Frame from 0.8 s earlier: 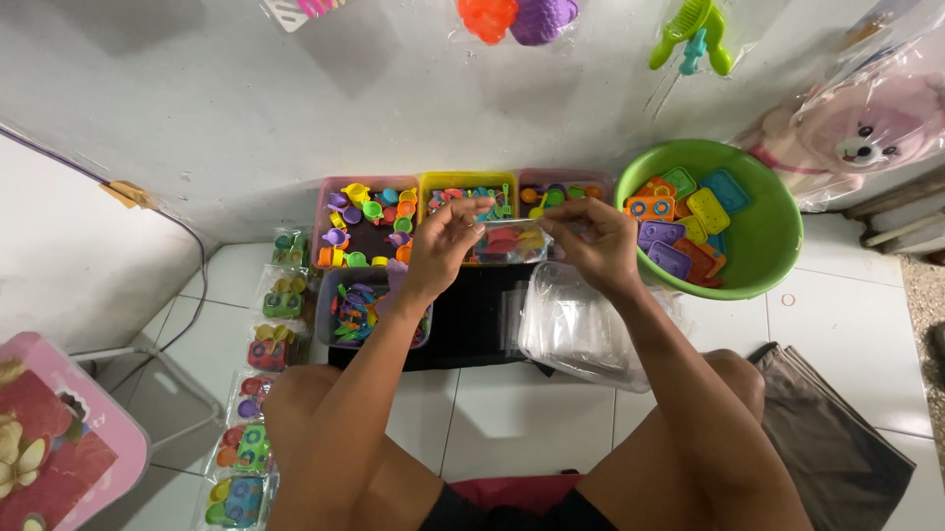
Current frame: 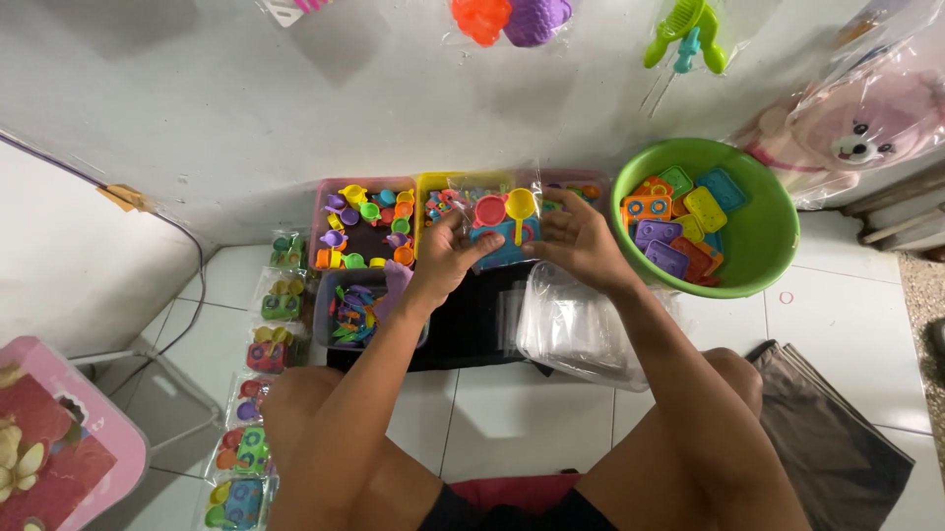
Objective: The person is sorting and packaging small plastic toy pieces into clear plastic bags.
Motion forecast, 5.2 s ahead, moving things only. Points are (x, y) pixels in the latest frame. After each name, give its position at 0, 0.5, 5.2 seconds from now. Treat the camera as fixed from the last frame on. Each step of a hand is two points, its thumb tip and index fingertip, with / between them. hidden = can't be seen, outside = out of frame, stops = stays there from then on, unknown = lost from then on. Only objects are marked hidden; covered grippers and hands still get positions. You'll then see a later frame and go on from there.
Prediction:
clear bag with blue toy stove and red and yellow pans: (502, 224) (501, 222) (314, 296)
left hand: (502, 239)/(488, 218) (499, 235)/(484, 213) (305, 303)/(288, 316)

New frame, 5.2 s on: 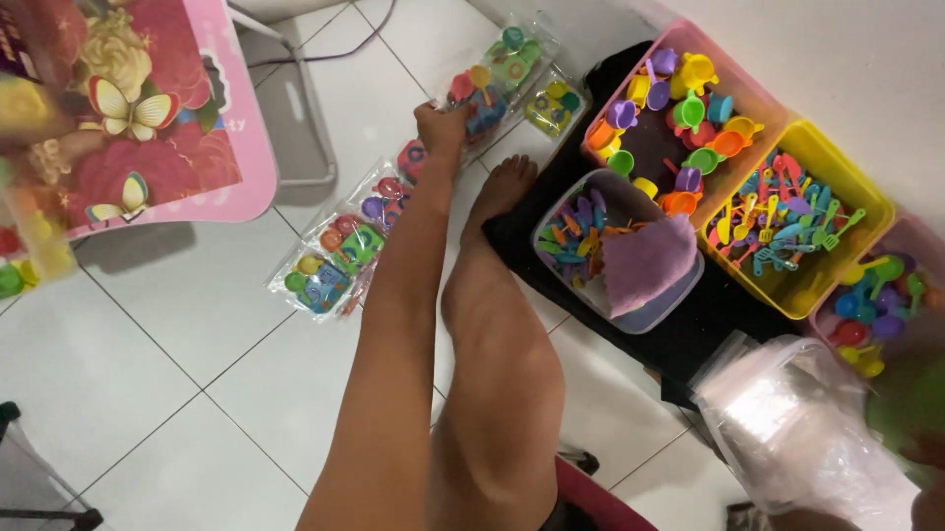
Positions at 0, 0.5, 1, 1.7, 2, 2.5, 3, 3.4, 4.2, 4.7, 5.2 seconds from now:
clear bag with blue toy stove and red and yellow pans: (477, 100) (485, 97) (489, 104) (496, 106) (502, 105) (526, 80) (558, 65) (580, 55) stops
clear bag with red toy stove and teal and yellow pans: hidden hidden hidden hidden hidden (477, 135) (477, 135) (474, 127) (480, 127) (504, 115) (518, 98)
left hand: (472, 107)/(437, 106) (462, 110)/(435, 106) (465, 118)/(448, 117) (467, 118)/(434, 85) (470, 120)/(458, 94) (480, 92)/(476, 59) (507, 55)/(494, 13) (455, 133)/(434, 110) (460, 110)/(470, 90) (473, 112)/(482, 99) (464, 225)/(488, 210)

